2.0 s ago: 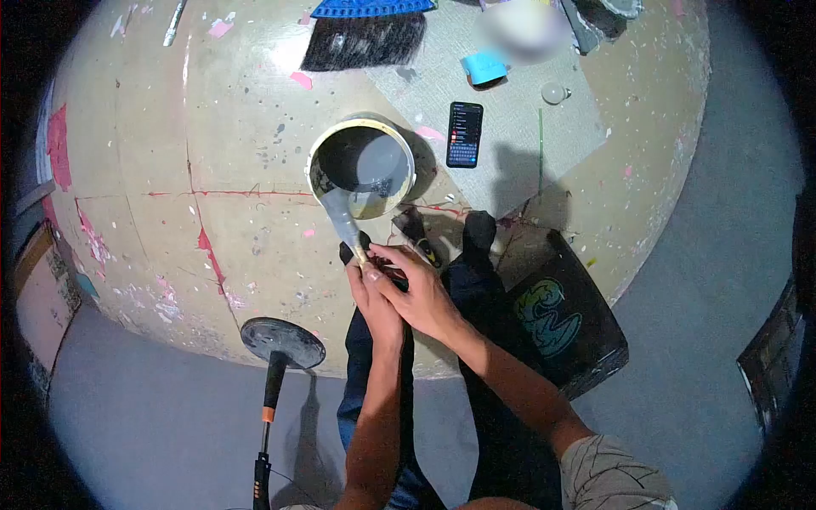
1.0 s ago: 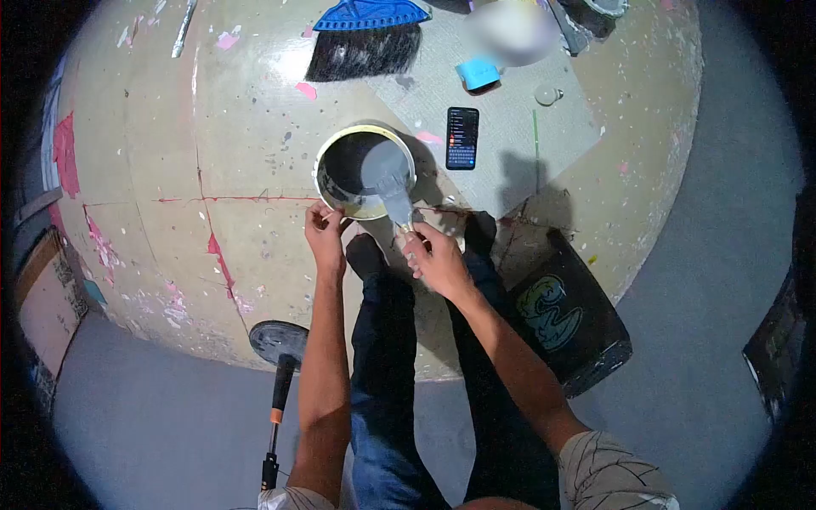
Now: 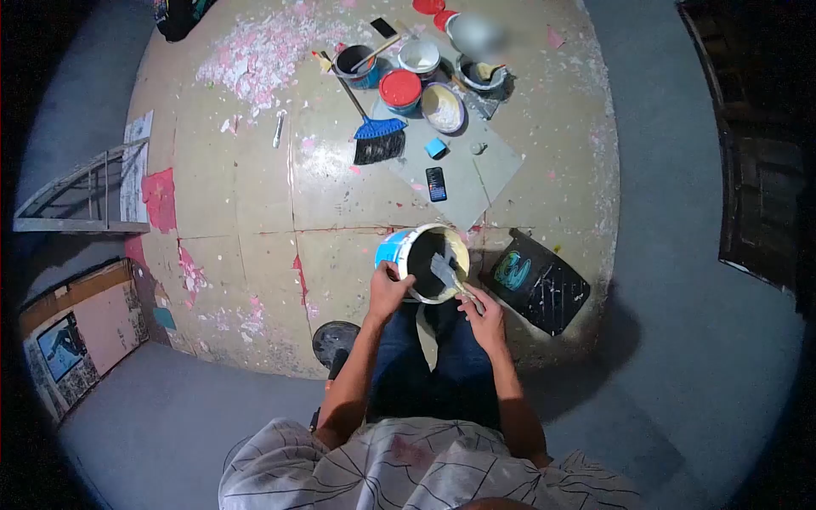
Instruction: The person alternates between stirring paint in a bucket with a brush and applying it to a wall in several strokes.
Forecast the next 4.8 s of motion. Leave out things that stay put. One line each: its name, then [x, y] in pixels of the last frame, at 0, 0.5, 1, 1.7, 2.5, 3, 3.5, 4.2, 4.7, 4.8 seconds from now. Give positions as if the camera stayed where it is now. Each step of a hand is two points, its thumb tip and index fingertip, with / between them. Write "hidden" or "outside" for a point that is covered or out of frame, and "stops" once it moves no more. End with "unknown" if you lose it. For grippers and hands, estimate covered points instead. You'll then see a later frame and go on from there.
blue and white paint bucket: [427, 263] [544, 368] [618, 438] [672, 427] [696, 404] [704, 395] [683, 429] [673, 444] stops
paintbrush coated in gray paint: [450, 277] [560, 371] [610, 441] [669, 433] [692, 416] [704, 406] [674, 443] [659, 445] stops
left hand: [410, 275]/[397, 273] [526, 366]/[512, 354] [617, 428]/[610, 422] [676, 414]/[675, 409] [703, 388]/[701, 386] [709, 382]/[706, 379] [691, 416]/[690, 414] [675, 436]/[675, 434] stops
right hand: [465, 298]/[464, 284] [574, 382]/[571, 373] [611, 450]/[611, 446] [670, 436]/[667, 435] [698, 385]/[694, 386] [703, 413]/[698, 412] [669, 456]/[667, 450] [658, 448]/[655, 450] stops

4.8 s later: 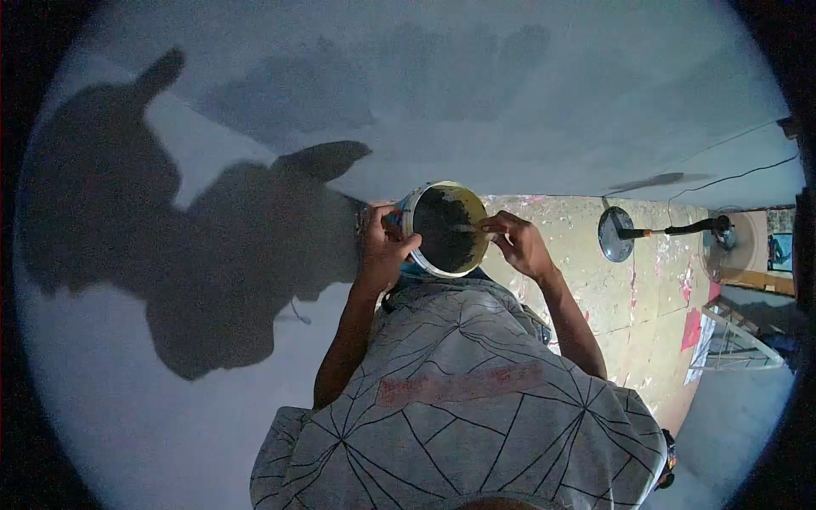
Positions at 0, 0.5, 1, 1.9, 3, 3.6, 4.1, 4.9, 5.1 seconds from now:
blue and white paint bucket: [444, 229] [438, 228] [439, 231] [437, 225] [463, 202] [612, 197] [570, 195] [534, 203] [545, 207]
paintbrush coated in gray paint: [474, 228] [467, 228] [470, 228] [480, 185] [517, 197] [681, 189] hidden hidden [750, 90]
left hand: [420, 237]/[405, 217] [414, 240]/[398, 216] [412, 241]/[395, 216] [407, 244]/[378, 227] [436, 211]/[420, 196] [590, 187]/[575, 162] [549, 180]/[536, 167] [513, 208]/[496, 188] [527, 213]/[510, 195]
right hand: [490, 235]/[487, 225] [484, 236]/[480, 224] [486, 231]/[483, 223] [529, 168]/[509, 171] [548, 192]/[536, 190] [706, 208]/[697, 195] unknown

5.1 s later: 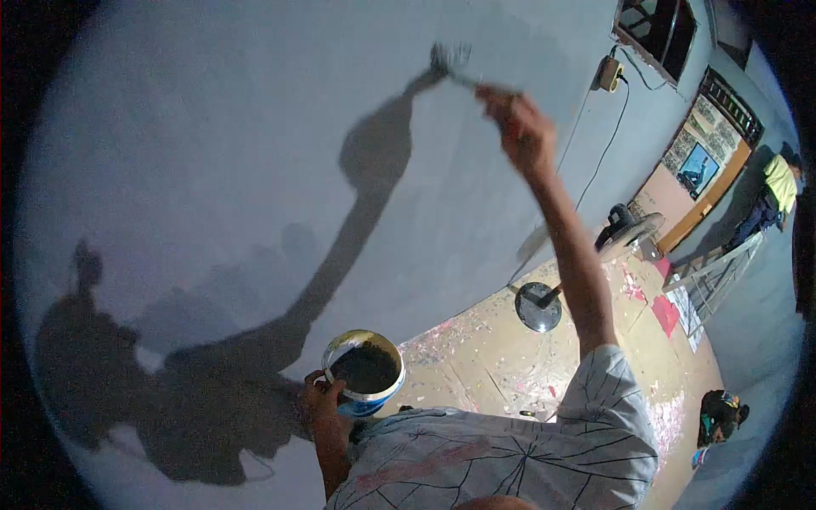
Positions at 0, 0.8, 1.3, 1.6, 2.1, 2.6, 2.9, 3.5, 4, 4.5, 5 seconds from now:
blue and white paint bucket: [363, 370] [371, 367] [359, 380] stops
paintbrush coated in gray paint: [465, 79] [449, 176] [490, 30] [491, 32] [473, 133] [574, 82] [526, 140] [533, 120] [532, 123] [508, 38] [441, 169]
left hand: [343, 385]/[324, 374] [348, 378]/[335, 372] [341, 387]/[324, 380] [332, 389]/[318, 382] [338, 390]/[322, 382] [345, 405]/[328, 386] [342, 401]/[323, 385] [339, 395]/[323, 382] stops
right hand: [498, 106]/[487, 98] [474, 206]/[466, 199] [533, 43]/[527, 25] [525, 53]/[514, 35] [492, 168]/[487, 159] [589, 104]/[589, 95] [543, 155]/[543, 146] [557, 132]/[551, 128] [556, 129]/[556, 121] [534, 68]/[537, 49] [464, 182]/[454, 172]

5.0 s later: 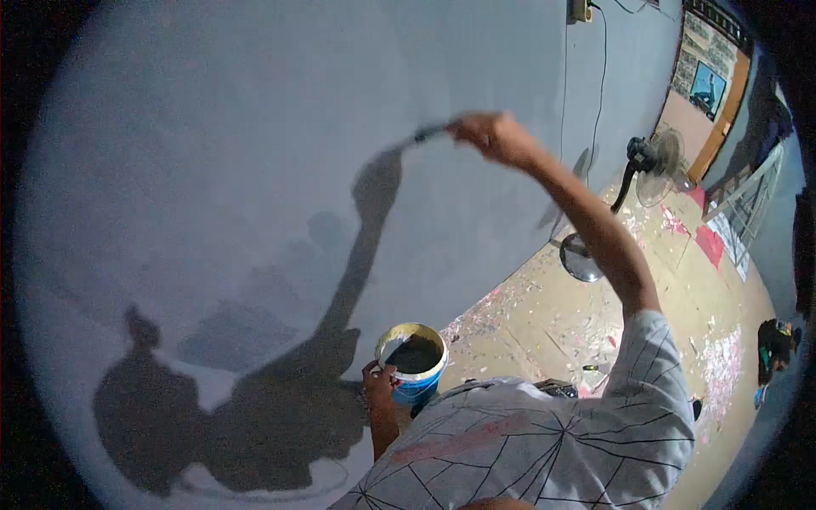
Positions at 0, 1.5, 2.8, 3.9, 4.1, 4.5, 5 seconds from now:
blue and white paint bucket: [412, 360] [404, 370] [410, 357] [430, 343] [432, 344] [433, 344] [423, 342]
paintbrush coated in gray paint: [439, 129] [458, 193] [391, 349] [458, 330] [459, 330] [461, 328] [464, 319]
left hand: [393, 368]/[376, 362] [388, 380]/[374, 376] [384, 368]/[373, 348] [406, 353]/[395, 336] [409, 353]/[398, 336] [412, 354]/[399, 338] [401, 351]/[387, 337]
right hand: [464, 135]/[452, 128] [482, 205]/[472, 194] [395, 350]/[390, 345] [470, 319]/[470, 317] [470, 323]/[469, 319] [465, 324]/[463, 318] [498, 303]/[488, 307]

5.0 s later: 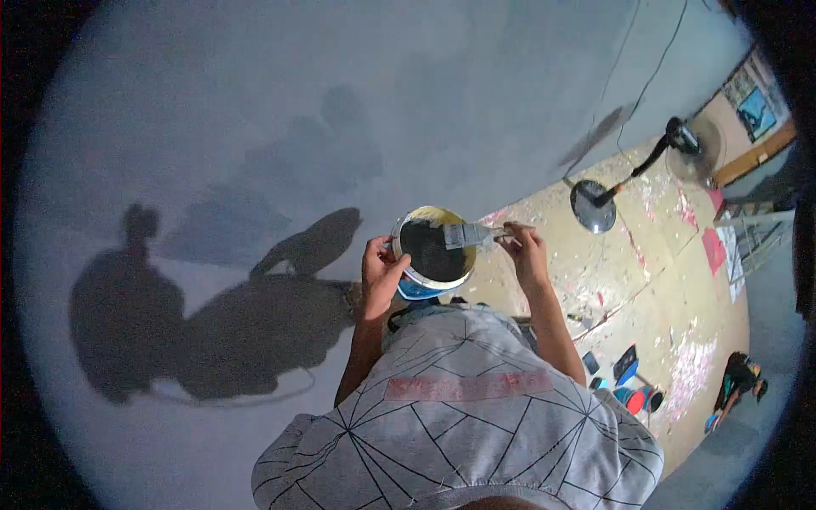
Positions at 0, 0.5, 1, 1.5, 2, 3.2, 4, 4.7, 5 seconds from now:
blue and white paint bucket: [433, 250] [416, 250] [389, 260] [384, 257] [393, 262] [394, 262] [396, 264] [396, 254] [426, 241]
paintbrush coated in gray paint: [481, 233] outside outside hidden outside hidden outside [473, 195] [474, 223]
left hand: [408, 256]/[394, 238] [391, 258]/[373, 245] [372, 272]/[350, 264] [371, 268]/[351, 261] [375, 271]/[358, 262] [375, 269]/[358, 258] [375, 271]/[359, 258] [369, 261]/[355, 248] [394, 242]/[381, 224]
right hand: [520, 225]/[508, 226] [631, 12]/outside [546, 18]/[527, 2] unknown

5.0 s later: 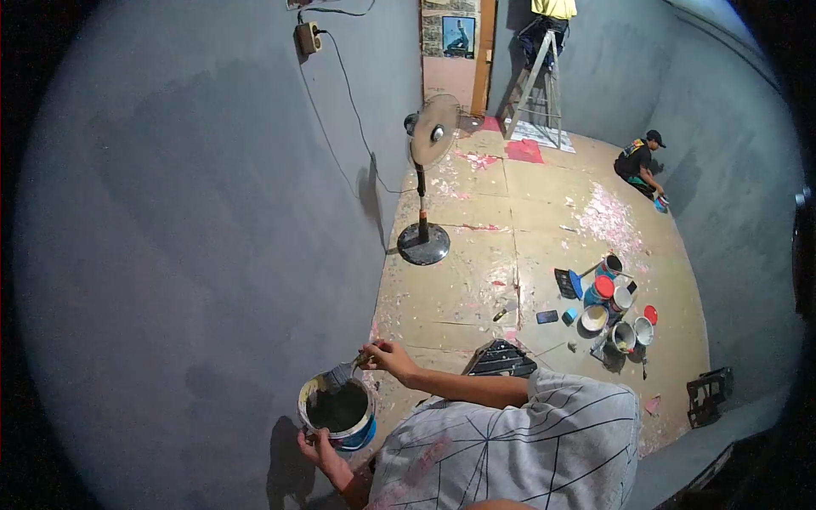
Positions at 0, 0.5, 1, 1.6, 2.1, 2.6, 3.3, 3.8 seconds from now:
blue and white paint bucket: [338, 409] [348, 393] [331, 406] [323, 412] [321, 414] [321, 418] [323, 419] [330, 418]
paintbrush coated in gray paint: [348, 368] [349, 374] [326, 396] [300, 414] [305, 423] [319, 395] [335, 396] [334, 399]
left hand: [321, 431]/[302, 428] [330, 410]/[312, 402] [318, 425]/[299, 415] [308, 437]/[288, 424] [309, 439]/[288, 425] [307, 443]/[287, 433] [314, 442]/[292, 433] [324, 437]/[300, 429]
right hand: [365, 345]/[362, 353] [352, 358]/[359, 361] [329, 386]/[335, 380] [306, 416]/[303, 410] [310, 425]/[304, 420] [320, 375]/[324, 376] [339, 372]/[341, 370] [335, 389]/[333, 385]

